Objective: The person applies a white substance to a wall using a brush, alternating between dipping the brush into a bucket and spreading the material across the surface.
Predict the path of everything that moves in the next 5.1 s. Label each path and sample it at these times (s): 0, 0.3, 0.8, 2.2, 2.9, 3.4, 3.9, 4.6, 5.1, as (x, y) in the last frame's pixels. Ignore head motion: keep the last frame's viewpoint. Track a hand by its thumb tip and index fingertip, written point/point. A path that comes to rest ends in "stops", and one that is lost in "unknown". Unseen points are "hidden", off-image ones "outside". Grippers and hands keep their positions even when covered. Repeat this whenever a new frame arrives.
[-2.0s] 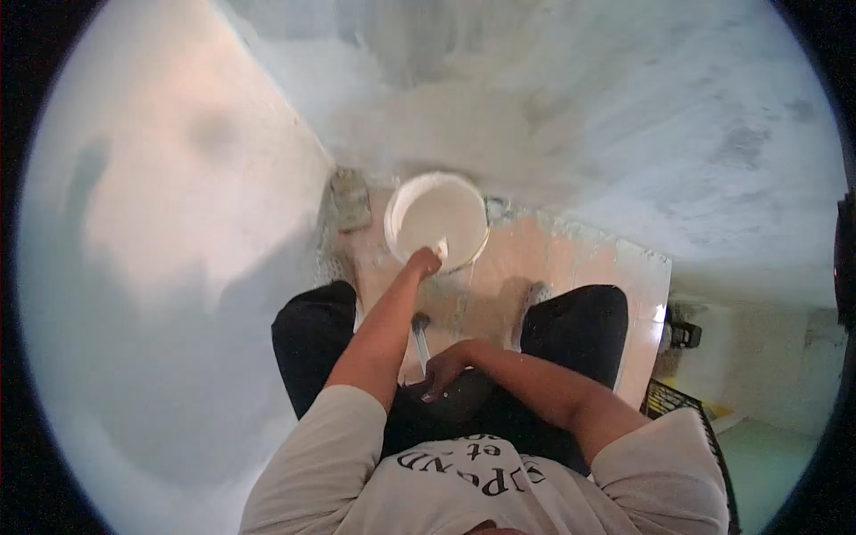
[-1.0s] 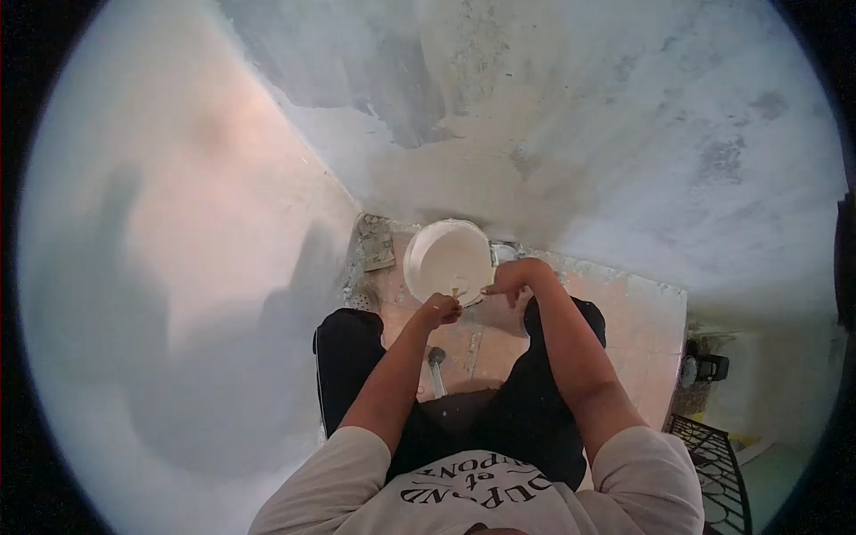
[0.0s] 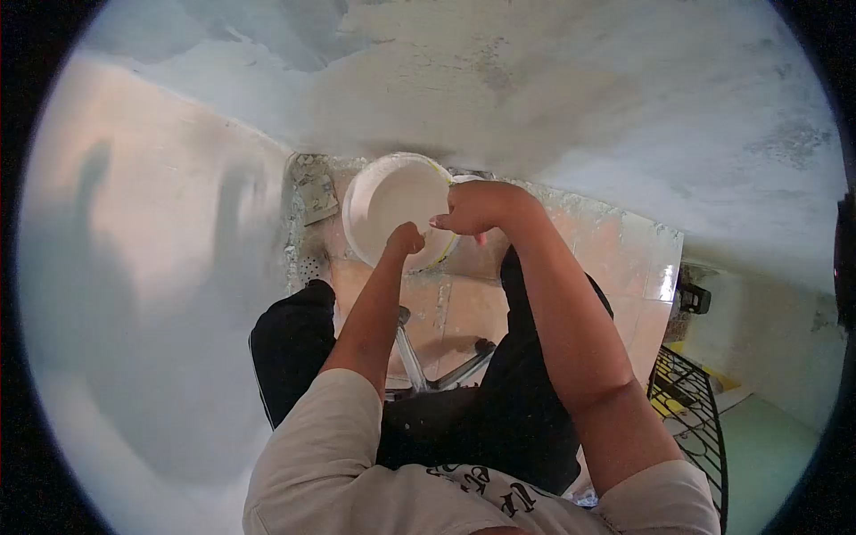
paintbrush with yellow-orange handle: (424, 231) (421, 195) (426, 195) (379, 201) (293, 151) (291, 179) (318, 149) (296, 153) (325, 161)
left hand: (416, 247)/(412, 245) (423, 203)/(425, 214) (429, 200)/(430, 208) (376, 221)/(382, 219) (293, 174)/(298, 171) (290, 203)/(291, 200) (313, 156)/(319, 162) (294, 162)/(302, 174) (321, 171)/(318, 182)
right hand: (439, 223)/(472, 231) (438, 214)/(468, 222) (439, 207)/(470, 216) (418, 201)/(451, 211) (370, 206)/(405, 216) (345, 215)/(375, 221) (328, 225)/(350, 216) (328, 231)/(348, 221) unknown

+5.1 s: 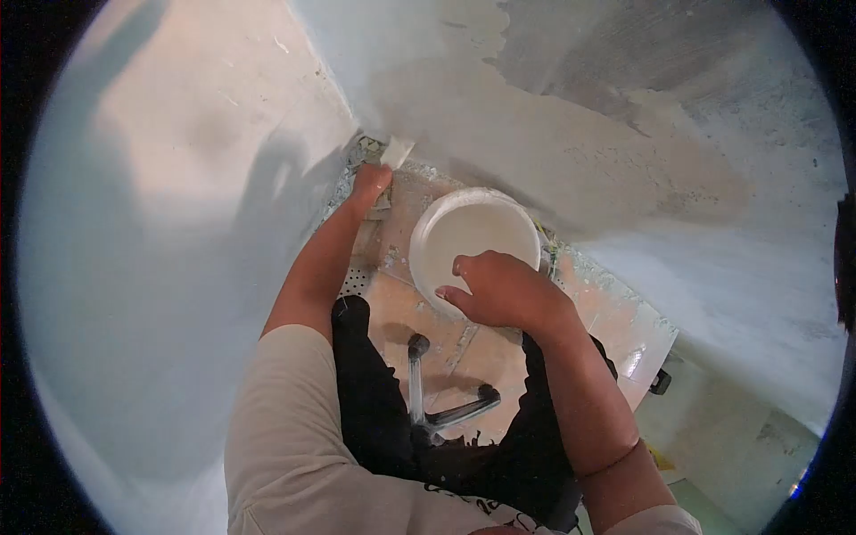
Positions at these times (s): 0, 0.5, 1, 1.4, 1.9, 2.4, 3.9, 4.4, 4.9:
paintbrush with yellow-orange handle: (393, 156) (366, 121) (371, 160) (348, 125) (357, 143) (366, 131) (411, 147) (404, 100) (421, 150)
left hand: (386, 166)/(376, 176) (365, 135)/(375, 155) (365, 163)/(365, 177) (344, 136)/(351, 151) (352, 154)/(353, 165) (357, 145)/(359, 159) (401, 154)/(394, 167) (394, 118)/(390, 153) (414, 160)/(414, 158)

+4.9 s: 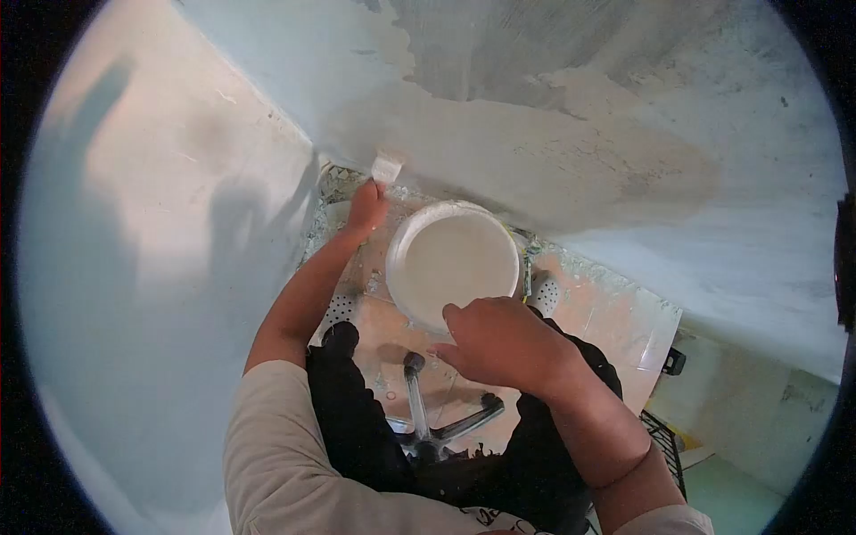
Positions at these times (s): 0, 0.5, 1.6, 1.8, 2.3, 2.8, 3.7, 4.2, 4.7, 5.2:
paintbrush with yellow-orange handle: (384, 173) (390, 186) (378, 143) (380, 165) (383, 192) (390, 184) (359, 94) (386, 165) (345, 49) (389, 158)
left hand: (377, 184)/(378, 182) (388, 190)/(381, 209) (382, 155)/(386, 168) (377, 177)/(378, 181) (383, 208)/(376, 213) (385, 192)/(375, 204) (363, 121)/(375, 132) (376, 174)/(377, 200) (324, 95)/(352, 116) (389, 167)/(392, 166)
right hand: (444, 348)/(467, 331) (436, 351)/(461, 334) (485, 379)/(505, 358) (485, 376)/(505, 355) (447, 364)/(473, 346) (447, 369)/(474, 348) (485, 377)/(504, 354) (486, 377)/(507, 361) (488, 379)/(507, 356) (492, 371)/(511, 348)

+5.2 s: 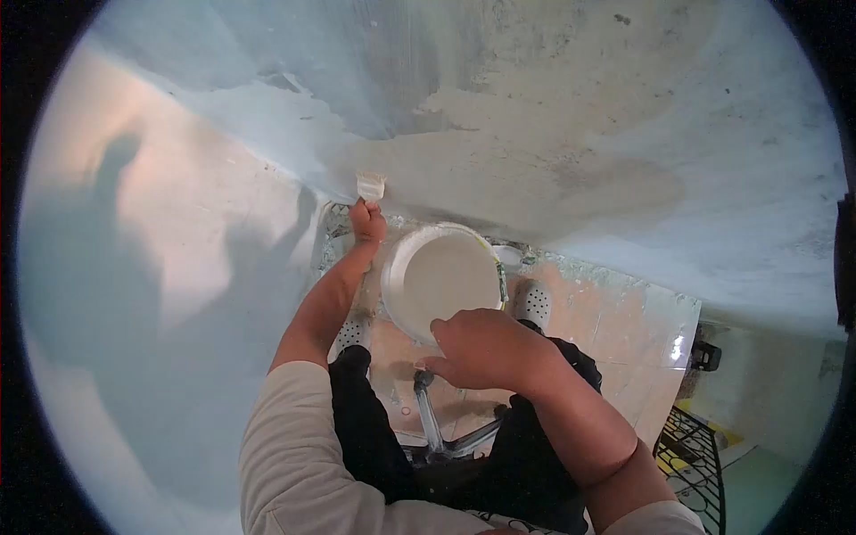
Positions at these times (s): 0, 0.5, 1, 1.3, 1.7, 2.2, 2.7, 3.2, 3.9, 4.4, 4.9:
paintbrush with yellow-orange handle: (370, 193) (383, 216) (350, 239) (330, 245) (368, 330) (436, 323) (422, 295) (429, 279) (409, 280) (416, 324) (408, 372)
white paint bucket: (443, 284) (443, 284) (443, 284) (443, 284) (443, 284) (443, 284) (443, 284) (443, 284) (443, 284) (438, 288) (422, 333)
left hand: (371, 200)/(374, 199) (379, 232)/(378, 233) (345, 257)/(340, 262) (337, 279)/(343, 279) (380, 334)/(398, 335) (430, 361)/(412, 341) (413, 404)/(416, 391) (405, 401)/(403, 376) (400, 400)/(402, 382) (357, 362)/(363, 348) (331, 366)/(341, 349)
right hand: (431, 362)/(455, 343) (410, 362)/(439, 346) (412, 351)/(436, 338) (387, 369)/(416, 354) (421, 358)/(416, 365) (456, 325)/(471, 326) (438, 297)/(436, 305) (438, 291)/(436, 293) (422, 277)/(420, 286) (423, 329)/(432, 327) (422, 380)/(423, 368)

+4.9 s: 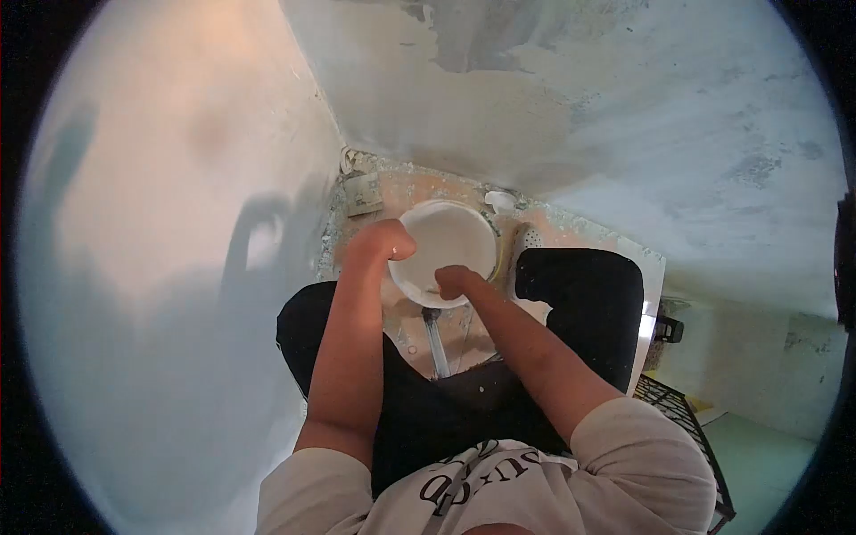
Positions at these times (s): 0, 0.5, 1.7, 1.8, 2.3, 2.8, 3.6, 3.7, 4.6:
paintbrush with yellow-orange handle: (432, 290) (434, 282) (455, 135) (459, 124) (466, 79) (452, 139) (457, 104) (454, 113) (452, 110)
left hand: (396, 250)/(396, 243) (385, 244)/(384, 237) (390, 218)/(387, 215) (395, 219)/(392, 218) (408, 213)/(402, 208) (416, 212)/(407, 208) (455, 153)/(465, 148) (462, 162)/(464, 150) (446, 127)/(456, 145)
right hand: (446, 295)/(446, 286) (453, 283)/(453, 290) (446, 166)/(444, 164) (445, 154)/(446, 152) (451, 107)/(451, 108) (447, 147)/(437, 158) (455, 138)/(437, 148) (458, 142)/(442, 147) (543, 193)/(549, 187)

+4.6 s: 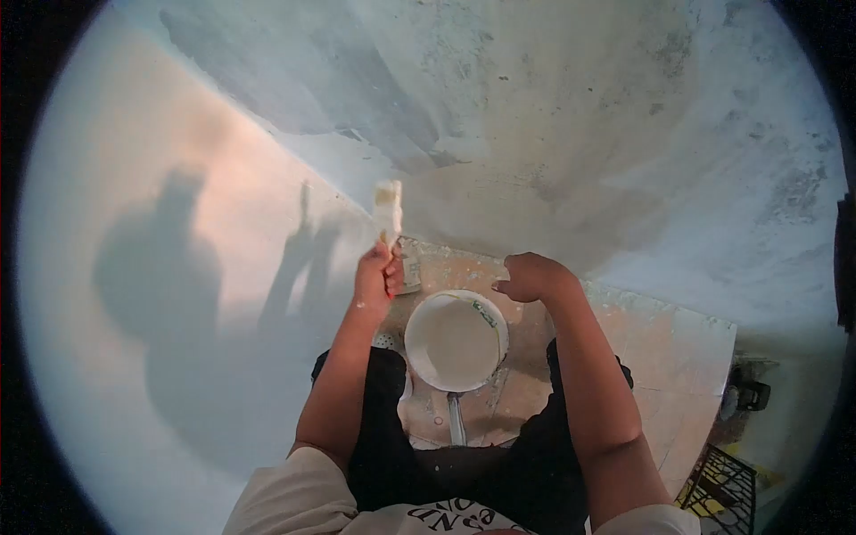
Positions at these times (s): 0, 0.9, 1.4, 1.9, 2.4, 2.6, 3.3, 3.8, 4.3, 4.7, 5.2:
paintbrush with yellow-orange handle: (388, 222) (400, 189) (417, 204) (405, 179) (422, 203) (426, 221) (414, 196) (441, 218) (406, 157) (439, 212) (417, 177)
left hand: (382, 239)/(396, 253) (394, 204)/(402, 216) (420, 221)/(419, 231) (397, 192)/(405, 217) (418, 210)/(423, 224) (423, 233)/(421, 247) (419, 219)/(411, 224) (433, 222)/(433, 238) (400, 177)/(414, 198) (444, 229)/(443, 240) (408, 191)/(416, 207)
right hand: (497, 289)/(515, 280) (475, 274)/(492, 260) (461, 279)/(479, 266) (457, 277)/(474, 269) (467, 282)/(484, 267) (463, 279)/(478, 265) (470, 278)/(486, 270) (461, 277)/(477, 264) (468, 282)/(485, 266) stops

